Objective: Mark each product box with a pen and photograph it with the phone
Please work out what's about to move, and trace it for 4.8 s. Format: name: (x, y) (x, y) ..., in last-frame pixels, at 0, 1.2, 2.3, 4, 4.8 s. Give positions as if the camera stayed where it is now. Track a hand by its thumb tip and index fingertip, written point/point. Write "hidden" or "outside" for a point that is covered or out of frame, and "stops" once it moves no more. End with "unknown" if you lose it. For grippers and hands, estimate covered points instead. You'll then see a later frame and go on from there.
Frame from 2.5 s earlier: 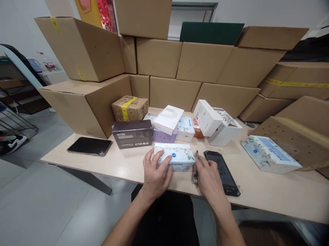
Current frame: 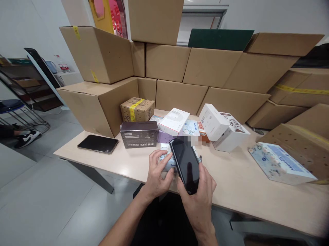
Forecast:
rugged black phone: (186, 165) (230, 177) stops
blue and white floral tissue pack: (168, 157) (179, 157) (209, 133) (203, 122) (203, 122)
blue and white floral tissue pack: (281, 163) (281, 163) (281, 163) hidden (180, 154)
left hand: (170, 168)/(173, 154) (168, 165)/(168, 152) (163, 161)/(161, 150) (160, 159)/(159, 152) (162, 162)/(158, 152)
right hand: (179, 177)/(200, 163) (222, 182)/(246, 177) (214, 145)/(228, 136) unknown

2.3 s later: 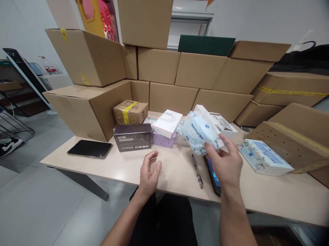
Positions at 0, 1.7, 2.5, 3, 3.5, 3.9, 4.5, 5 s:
pen: (197, 171) (197, 171) (197, 171) (197, 171) (197, 171) (197, 167) (209, 165) (210, 154)
blue and white floral tissue pack: (200, 133) (196, 123) stops
blue and white floral tissue pack: (265, 157) hidden (174, 155) (174, 157) (174, 159) (175, 163) (176, 163) (174, 162)
left hand: (158, 162)/(156, 152) (155, 161)/(154, 154) (158, 163)/(153, 154) (158, 164)/(157, 152) (156, 167)/(157, 169) (159, 174)/(156, 168) (173, 179)/(177, 169) (184, 177)/(183, 164)

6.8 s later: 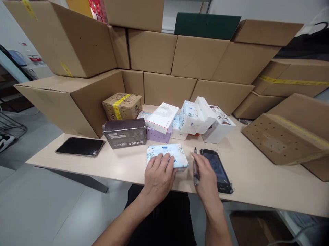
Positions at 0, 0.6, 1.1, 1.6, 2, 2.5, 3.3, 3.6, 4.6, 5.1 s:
rugged black phone: (217, 170) (217, 170) (213, 168) (201, 170) (179, 168) (176, 166) (176, 163) (188, 164) (215, 167) (218, 170)
blue and white floral tissue pack: (167, 157) (167, 154) (167, 155) (166, 158) (155, 156) (154, 155) (154, 155) (162, 156) (174, 162) (270, 167)
left hand: (175, 167)/(174, 157) (174, 164)/(175, 153) (171, 166)/(173, 155) (170, 172)/(174, 160) (165, 172)/(167, 156) (161, 171)/(165, 155) (162, 169)/(163, 154) (162, 166)/(160, 149) (164, 174)/(158, 146) (173, 170)/(169, 149)
right hand: (198, 167)/(190, 153) (198, 168)/(198, 155) (205, 173)/(221, 166) (194, 180)/(215, 165) (174, 180)/(193, 162) (171, 178)/(187, 162) (170, 177)/(188, 161) (182, 175)/(201, 160) (201, 180)/(215, 159) (263, 180)/(301, 176)

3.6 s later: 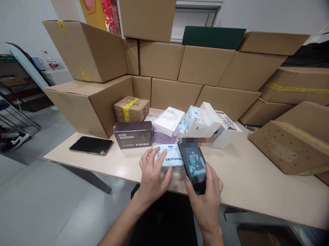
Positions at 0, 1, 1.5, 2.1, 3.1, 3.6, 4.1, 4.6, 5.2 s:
rugged black phone: (194, 166) (222, 172) (225, 175) stops
blue and white floral tissue pack: (170, 156) (180, 163) (276, 173) (243, 141) (239, 142) stops
long dotted cardboard box with yellow tape: (288, 148) (288, 148) (288, 148) (288, 148) (282, 145) (248, 153) (173, 171) (168, 164) (169, 160)
left hand: (168, 167)/(167, 151) (170, 175)/(164, 148) (179, 171)/(175, 151) (174, 166)/(174, 152) (177, 167)/(180, 159) (176, 167)/(178, 160) (106, 163)/(124, 152) (121, 161)/(131, 150) (132, 171)/(128, 157)
right hand: (187, 177)/(206, 163) (206, 183)/(220, 164) (271, 187)/(313, 185) (249, 145)/(254, 145) (294, 150)/(325, 153) unknown

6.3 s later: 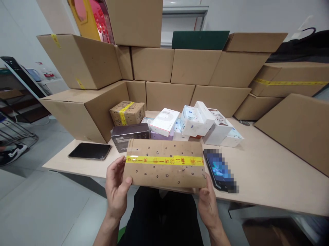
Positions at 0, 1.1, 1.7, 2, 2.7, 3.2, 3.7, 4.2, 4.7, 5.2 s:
pen: hidden hidden (234, 161) (206, 154) (198, 146) (198, 146) (198, 146) (223, 151) hidden hidden
left hand: (129, 174)/(122, 158) (164, 188)/(168, 175) (189, 178)/(189, 169) (190, 177)/(189, 167) (190, 178)/(189, 168) (189, 177)/(189, 168) stops
right hand: (206, 189)/(195, 167) (199, 176)/(190, 176) (221, 154)/(218, 150) (189, 149)/(185, 151) (182, 145)/(182, 153) (183, 145)/(182, 153) (183, 145)/(182, 153) (204, 143)/(200, 139) (201, 165)/(192, 158) (211, 177)/(226, 167)

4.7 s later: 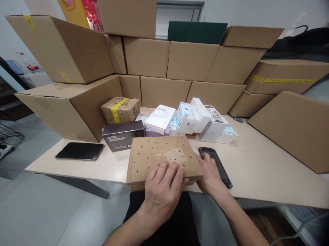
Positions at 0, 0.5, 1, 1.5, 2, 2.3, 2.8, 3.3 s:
rugged black phone: (217, 167) (212, 166) (225, 172) (179, 170) (178, 169) (178, 169) (181, 169) (182, 168)
long dotted cardboard box with yellow tape: (163, 161) (164, 161) (164, 162) (157, 162) stops
left hand: (185, 176)/(183, 168) (186, 175)/(184, 167) (178, 177)/(179, 167) (162, 170)/(165, 154) stops
right hand: (197, 163)/(188, 156) (206, 175)/(221, 164) (213, 183)/(238, 169) (180, 183)/(200, 163) stops

